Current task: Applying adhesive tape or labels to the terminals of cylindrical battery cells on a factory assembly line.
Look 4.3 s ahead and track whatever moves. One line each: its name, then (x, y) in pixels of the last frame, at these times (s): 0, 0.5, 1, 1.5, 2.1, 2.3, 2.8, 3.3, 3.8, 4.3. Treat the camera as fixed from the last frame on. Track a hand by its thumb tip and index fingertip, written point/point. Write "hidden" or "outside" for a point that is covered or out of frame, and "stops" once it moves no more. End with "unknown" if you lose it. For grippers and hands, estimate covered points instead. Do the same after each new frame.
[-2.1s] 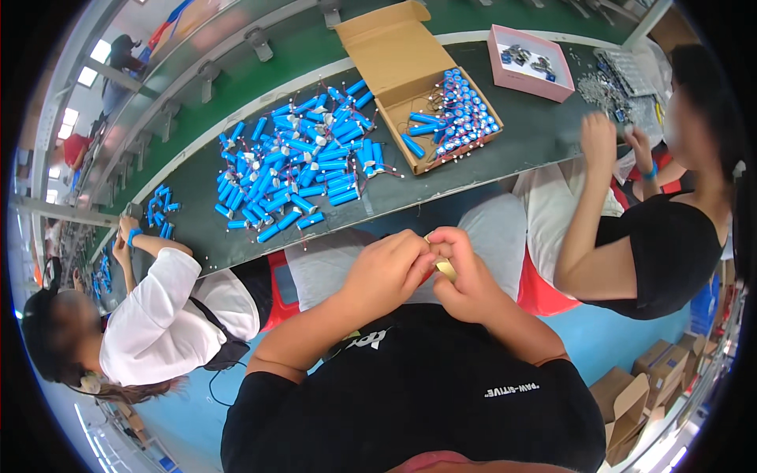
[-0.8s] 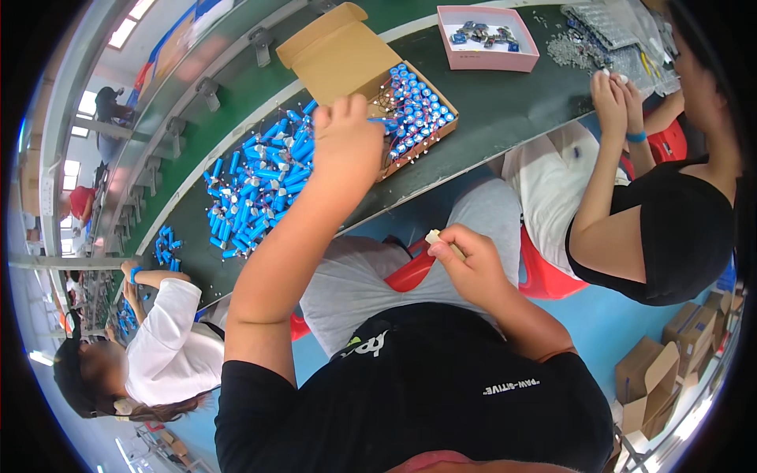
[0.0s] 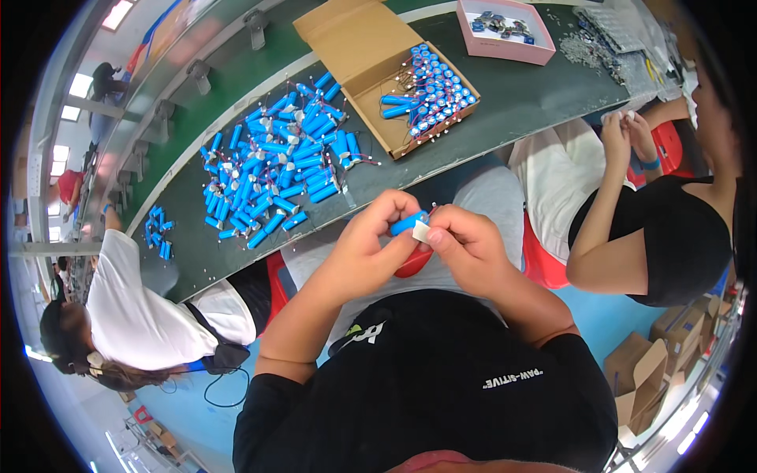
roll of cream masking tape: (423, 234) (421, 243) (421, 245) hidden hidden hidden (413, 275) (418, 252) (416, 237) (414, 231)
blue battery cell with wires: (407, 223) (403, 229) (404, 235) (406, 235) (394, 223) (389, 218) (379, 208) (227, 203) (223, 203) hidden
left hand: (416, 236)/(418, 217) (416, 247)/(407, 221) (413, 249)/(408, 229) (416, 245)/(410, 228) (425, 296)/(426, 285) (428, 293)/(429, 282) (399, 230)/(381, 195) (233, 194)/(220, 191) (230, 193)/(219, 189) (411, 250)/(408, 242)
right hand: (431, 234)/(428, 244) (429, 240)/(426, 255) (428, 245)/(427, 257) (420, 244)/(424, 253) (417, 284)/(407, 285) (421, 283)/(409, 280) (401, 245)/(409, 262) (416, 227)/(419, 243) (424, 237)/(421, 248) (414, 256)/(417, 256)

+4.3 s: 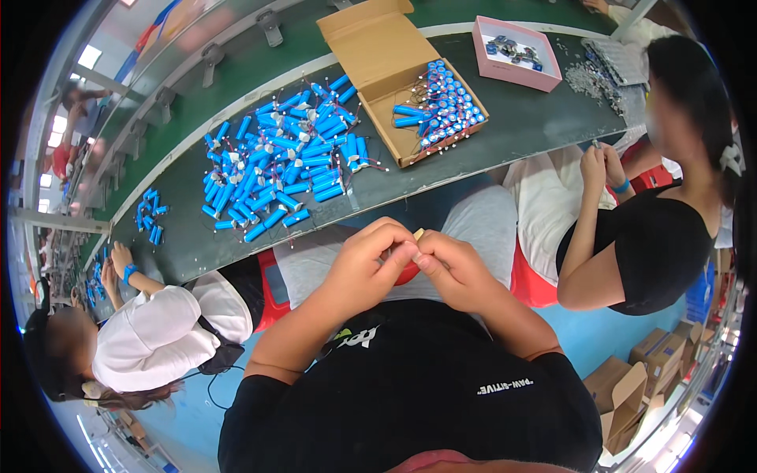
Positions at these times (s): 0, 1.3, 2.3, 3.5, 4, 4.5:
roll of cream masking tape: (419, 236) (458, 231) hidden (442, 264) (439, 266) (431, 252)
blue battery cell with wires: (407, 122) (399, 123) (419, 234) (220, 188) (207, 185) hidden
left hand: (415, 255)/(412, 247) (398, 130)/(395, 124) (423, 244)/(424, 233) (228, 178)/(221, 170) (209, 182)/(202, 171) (421, 248)/(418, 240)
right hand: (417, 261)/(419, 261) (458, 235)/(457, 245) (430, 247)/(430, 256) (440, 232)/(439, 246) (432, 235)/(426, 249) (431, 255)/(431, 241)

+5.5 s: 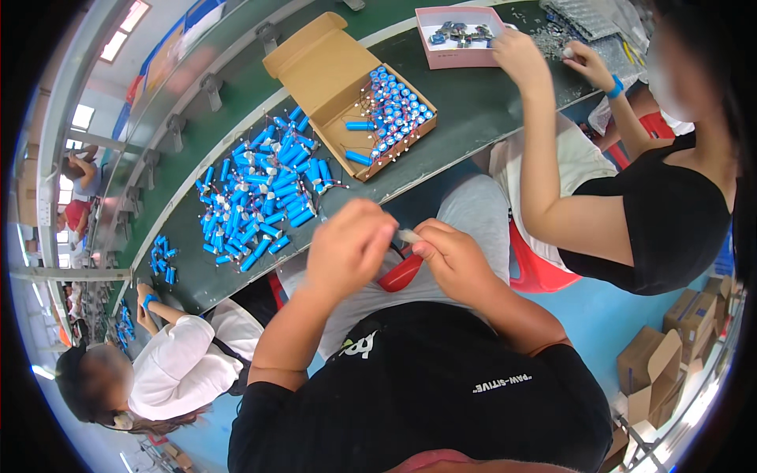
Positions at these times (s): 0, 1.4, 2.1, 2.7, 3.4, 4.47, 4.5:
roll of cream masking tape: (408, 239) (438, 254) (387, 249) (404, 266) (416, 278) (407, 252) (409, 253)
blue battery cell with wires: (358, 157) (337, 134) (374, 244) (384, 251) (357, 225) hidden hidden
left hand: (392, 228)/(389, 223) (340, 141)/(342, 140) (378, 255)/(378, 236) (391, 264)/(377, 237) (371, 238)/(344, 209) (397, 262)/(395, 254) (398, 264)/(396, 255)
right hand: (417, 245)/(420, 246) (431, 238)/(427, 252) (386, 250)/(390, 266) (395, 266)/(393, 280) (412, 240)/(417, 257) (403, 260)/(401, 239) (405, 262)/(402, 240)

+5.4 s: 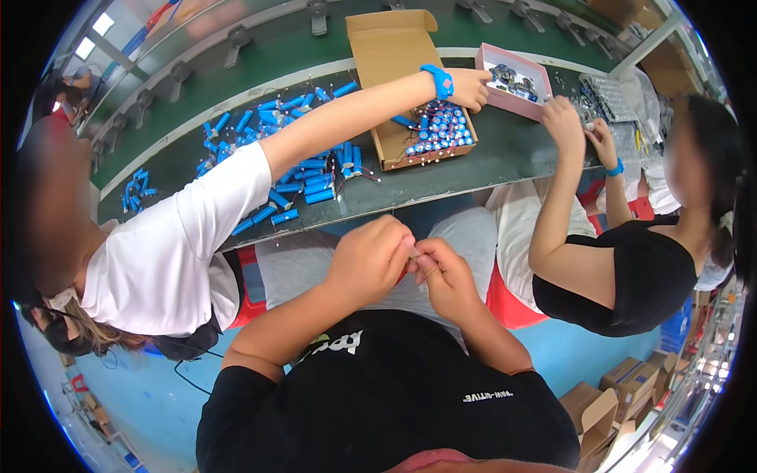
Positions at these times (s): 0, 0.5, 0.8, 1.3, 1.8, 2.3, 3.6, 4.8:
roll of cream masking tape: (414, 255) (421, 255) (422, 253) (425, 249) (427, 249) (413, 260) (410, 315) (422, 279)
blue battery cell with wires: (402, 121) (402, 121) (402, 121) (399, 127) (396, 136) (401, 237) (450, 284) (310, 110)
left hand: (410, 242)/(404, 240) (407, 186)/(403, 166) (405, 182)/(404, 170) (389, 132)/(392, 125) (387, 146)/(384, 138) (400, 252)/(403, 238) (449, 307)/(443, 288) (326, 124)/(325, 117)
right hand: (419, 258)/(416, 257) (431, 253)/(425, 256) (432, 254)/(428, 256) (434, 250)/(430, 253) (439, 248)/(435, 252) (419, 246)/(415, 256) (396, 273)/(391, 270) (424, 241)/(420, 251)

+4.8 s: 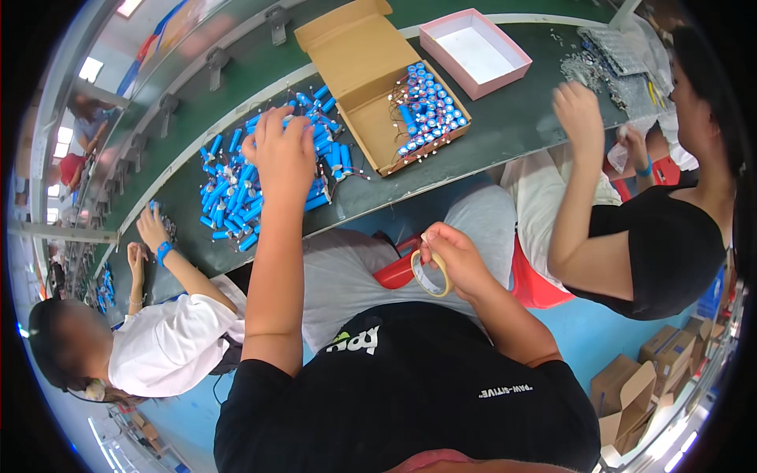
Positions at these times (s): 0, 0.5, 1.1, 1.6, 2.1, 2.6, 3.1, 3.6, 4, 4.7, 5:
roll of cream masking tape: (431, 273) (434, 271) (436, 266) (438, 253) (440, 257) (421, 253) (423, 257) (425, 262) (426, 266) (420, 284) (429, 271)
blue battery cell with wires: (407, 117) (395, 107) (381, 94) (354, 148) (372, 159) (404, 237) (397, 248) (396, 253) (392, 261) (317, 195) hidden
left hand: (308, 130)/(306, 124) (405, 116)/(390, 118) (372, 106)/(365, 93) (363, 157)/(350, 150) (379, 167)/(377, 154) (408, 246)/(410, 230) (409, 256)/(406, 246) (407, 256)/(400, 247) (406, 269)/(398, 256) (335, 190)/(323, 179) (266, 159)/(264, 152)
right hand: (429, 234)/(425, 245) (436, 230)/(431, 241) (440, 227)/(435, 236) (438, 221)/(433, 231) (441, 232)/(434, 239) (418, 238)/(424, 226) (412, 252)/(419, 241) (414, 256)/(418, 244) (413, 264)/(414, 264) (400, 257)/(401, 268) (414, 238)/(413, 254)

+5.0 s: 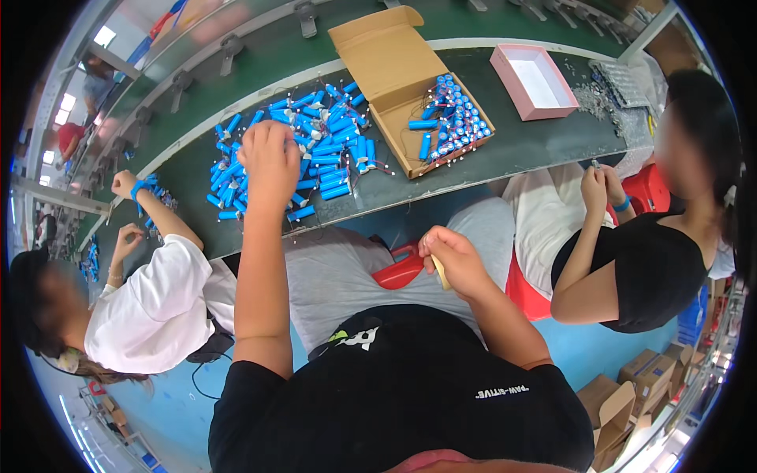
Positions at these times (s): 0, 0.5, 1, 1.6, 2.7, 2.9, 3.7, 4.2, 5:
roll of cream masking tape: (440, 271) (449, 268) (460, 267) (470, 258) (449, 273) (429, 279) (416, 283) (426, 270) (462, 273)
blue battery cell with wires: (425, 145) (425, 145) (417, 149) (425, 175) (424, 241) (422, 247) (385, 220) (220, 140) hidden
left hand: (290, 143)/(290, 135) (320, 130)/(316, 121) (404, 142)/(422, 141) (427, 187)/(427, 170) (438, 256)/(428, 242) (437, 254)/(427, 240) (404, 229)/(379, 200) (238, 141)/(229, 134) (413, 119)/(416, 111)
right hand: (428, 237)/(426, 253) (439, 234)/(436, 248) (454, 234)/(450, 247) (468, 227)/(457, 237) (435, 249)/(442, 235) (438, 254)/(435, 252) (416, 260)/(412, 261) (426, 249)/(422, 249) (464, 248)/(462, 252)

